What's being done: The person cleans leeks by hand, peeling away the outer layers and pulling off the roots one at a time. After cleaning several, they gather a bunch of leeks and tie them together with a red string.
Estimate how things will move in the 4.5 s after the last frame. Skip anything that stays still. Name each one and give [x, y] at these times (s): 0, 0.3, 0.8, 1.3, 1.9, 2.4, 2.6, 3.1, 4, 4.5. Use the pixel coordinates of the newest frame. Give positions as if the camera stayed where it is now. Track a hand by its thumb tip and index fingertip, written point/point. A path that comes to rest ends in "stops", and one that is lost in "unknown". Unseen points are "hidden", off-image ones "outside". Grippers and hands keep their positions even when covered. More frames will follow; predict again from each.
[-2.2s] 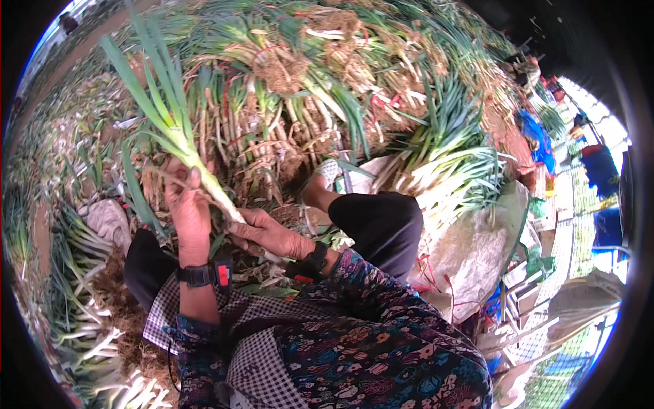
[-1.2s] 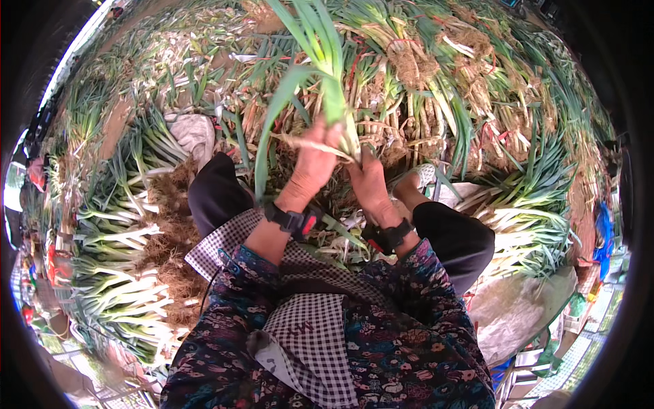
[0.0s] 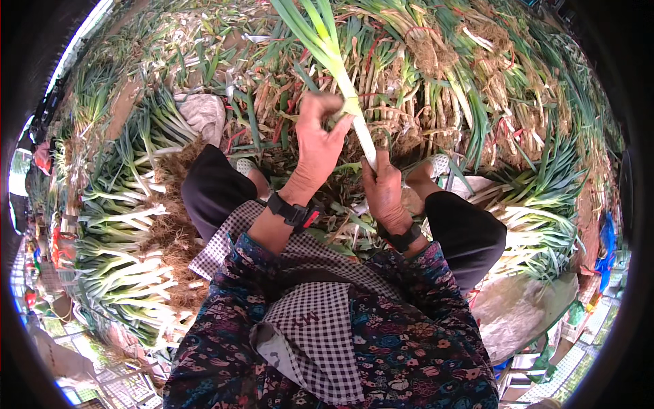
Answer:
leek with curved white stalk: [344, 84] [336, 74] [326, 67] [285, 64] [231, 72] [236, 74] [240, 80] [186, 82] [228, 100] [250, 104]
left hand: [357, 116]/[347, 113] [355, 102]/[341, 100] [369, 127]/[366, 122] [263, 51]/[299, 48] [211, 59]/[231, 48] [214, 60]/[239, 51] [216, 68]/[240, 57] [163, 82]/[184, 76] [229, 85]/[236, 88] [259, 91]/[263, 90]
right hand: [364, 164]/[371, 155] [366, 156]/[374, 140] [364, 159]/[366, 147] [319, 150]/[327, 130] [329, 181]/[321, 173] [386, 240]/[388, 233] [358, 170]/[363, 163] [381, 241]/[384, 239] [317, 90]/[318, 94] [323, 88]/[329, 96]

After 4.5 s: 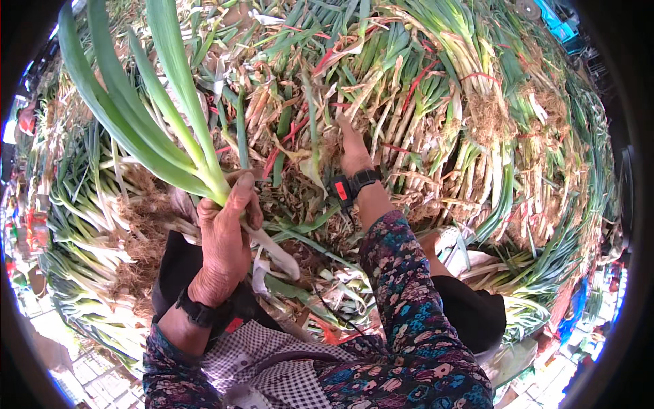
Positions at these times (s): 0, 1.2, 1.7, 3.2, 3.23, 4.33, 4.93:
leek with curved white stalk: [229, 202] [336, 204] [327, 225] [344, 193] [341, 198] [242, 205] [268, 213]
leek with long white stalk: hidden [380, 228] [367, 224] [376, 212] [372, 221] [309, 242] [335, 251]
left hand: [244, 182]/[253, 170] [374, 197]/[362, 162] [370, 231]/[364, 211] [374, 200]/[364, 181] [374, 202]/[366, 183] [280, 184]/[275, 170] [299, 209]/[300, 196]
right hand: [339, 122]/[344, 127] [362, 292]/[353, 276] [349, 288]/[350, 278] [366, 239]/[365, 223] [365, 240]/[365, 223] [359, 262]/[357, 250] [348, 280]/[339, 271]

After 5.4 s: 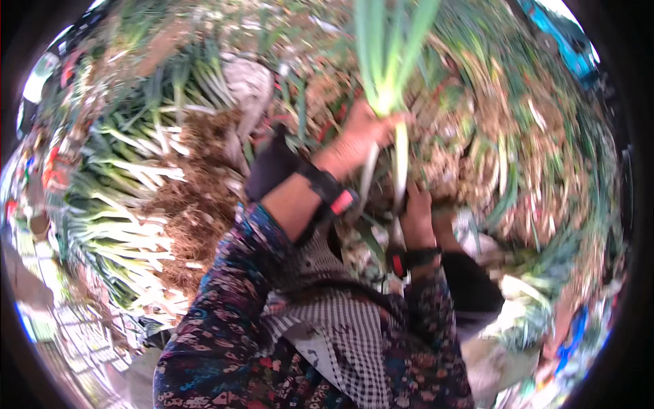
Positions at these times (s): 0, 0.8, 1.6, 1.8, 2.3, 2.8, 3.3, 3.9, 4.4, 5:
leek with curved white stalk: [381, 115] [356, 111] [321, 91] [313, 85] [300, 76] [339, 96] [347, 100] [355, 105] [363, 112] [356, 106]
leek with long white stalk: [401, 131] [380, 131] [348, 101] [339, 99] [325, 87] [369, 100] [369, 109] [375, 117] [378, 124] [378, 115]
left hand: [410, 117]/[408, 109] [379, 98]/[366, 90] [349, 70]/[336, 72] [336, 61]/[320, 63] [325, 53]/[319, 57] [366, 86]/[363, 81] [378, 93]/[369, 88] [387, 101]/[377, 96] [394, 110]/[386, 104] [383, 93]/[376, 90]
right hand: [405, 185]/[398, 180] [407, 253]/[419, 250] [371, 143]/[378, 132] [395, 219]/[401, 211] [426, 261]/[421, 255] [392, 133]/[407, 117] [386, 151]/[395, 146] [382, 165]/[394, 158] [382, 156]/[390, 152] [410, 166]/[412, 166]

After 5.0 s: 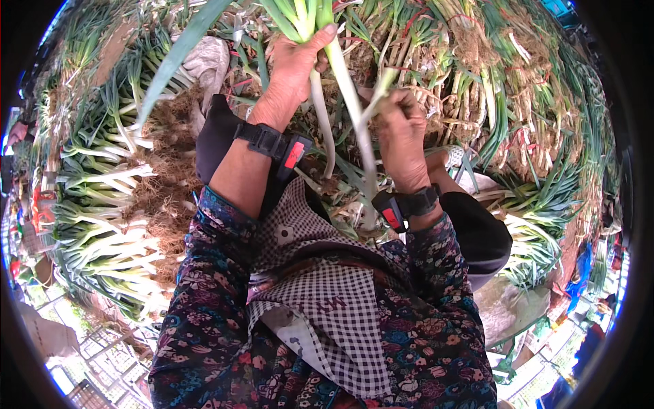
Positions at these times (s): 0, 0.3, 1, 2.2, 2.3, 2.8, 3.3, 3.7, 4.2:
leek with curved white stalk: [308, 49] [271, 38] [244, 49] hidden hidden hidden hidden hidden hidden
leek with long white stalk: [334, 53] [301, 38] [271, 43] hidden hidden hidden hidden hidden hidden
bundle of unpeeled leeks: [457, 14] [457, 14] [457, 14] [457, 14] [457, 14] [457, 14] outside outside outside
red string: [462, 17] [462, 17] [462, 17] [462, 17] [462, 17] [462, 17] [461, 14] [454, 12] [442, 15]
left hand: [335, 29]/[328, 28] [286, 12]/[282, 18] [247, 19]/[243, 22] [406, 126]/[402, 123] [385, 96]/[381, 96] [322, 61]/[329, 65] [318, 85]/[325, 86] [326, 96]/[334, 94] [327, 97]/[333, 101]
right hand: [382, 104]/[384, 103] [403, 138]/[410, 139] [407, 149]/[411, 137] [517, 219]/[517, 220] [506, 185]/[506, 185] [394, 82]/[397, 76] [463, 62]/[473, 64] [457, 54]/[460, 60] [410, 65]/[418, 65]

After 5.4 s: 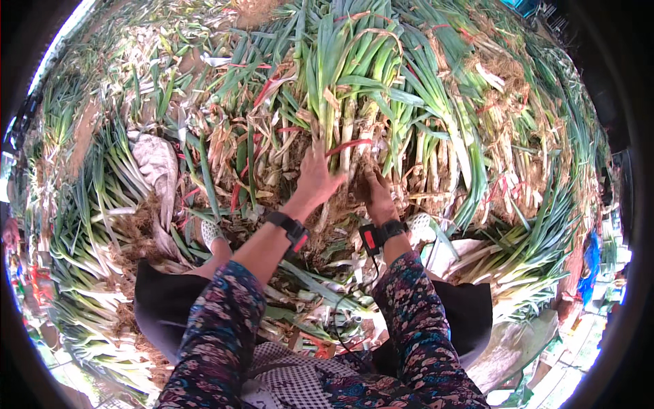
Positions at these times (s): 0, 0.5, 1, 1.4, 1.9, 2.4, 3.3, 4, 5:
bundle of unpeeled leeks: [349, 97] [337, 80] [292, 111] [276, 122] [280, 116] [277, 118] [261, 127] stops
red string: [349, 144] [304, 105] [286, 150] [254, 163] [271, 149] [248, 170] [177, 301] hidden hidden
left hand: [340, 177]/[318, 150] [329, 184]/[329, 162] [279, 170]/[277, 159] [275, 173]/[272, 160] [311, 177]/[308, 162] [325, 179]/[302, 142] [307, 213]/[301, 210] [271, 389]/[286, 388] [305, 407]/[313, 399]
right hand: [367, 165]/[369, 162] [321, 132]/[332, 132] [286, 183]/[293, 168] [304, 202]/[304, 195] [339, 146]/[341, 144] [353, 200]/[358, 211] [419, 252]/[418, 220] [371, 358]/[354, 348] outside

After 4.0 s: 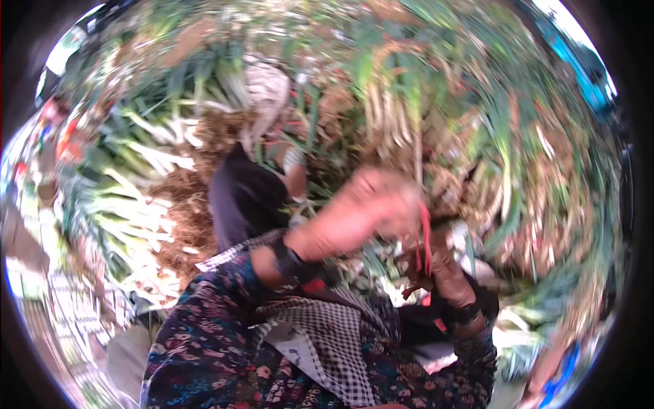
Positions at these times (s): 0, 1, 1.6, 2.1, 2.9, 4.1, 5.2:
red string: [425, 233] [394, 314] [161, 194] hidden hidden hidden hidden
leek with brownish outer skin: hidden hidden hidden hidden [394, 97] [396, 102] [424, 172]
left hand: [410, 199]/[411, 211] [365, 291]/[375, 286] [131, 202]/[136, 194] [71, 289]/[67, 286] [352, 117]/[358, 118] [376, 155]/[382, 160] [409, 154]/[410, 152]
right hand: [432, 262]/[412, 262] [408, 283]/[401, 283] [353, 231]/[346, 228] [349, 228]/[349, 224] [402, 144]/[405, 141] [386, 156]/[386, 154] [387, 247]/[388, 243]

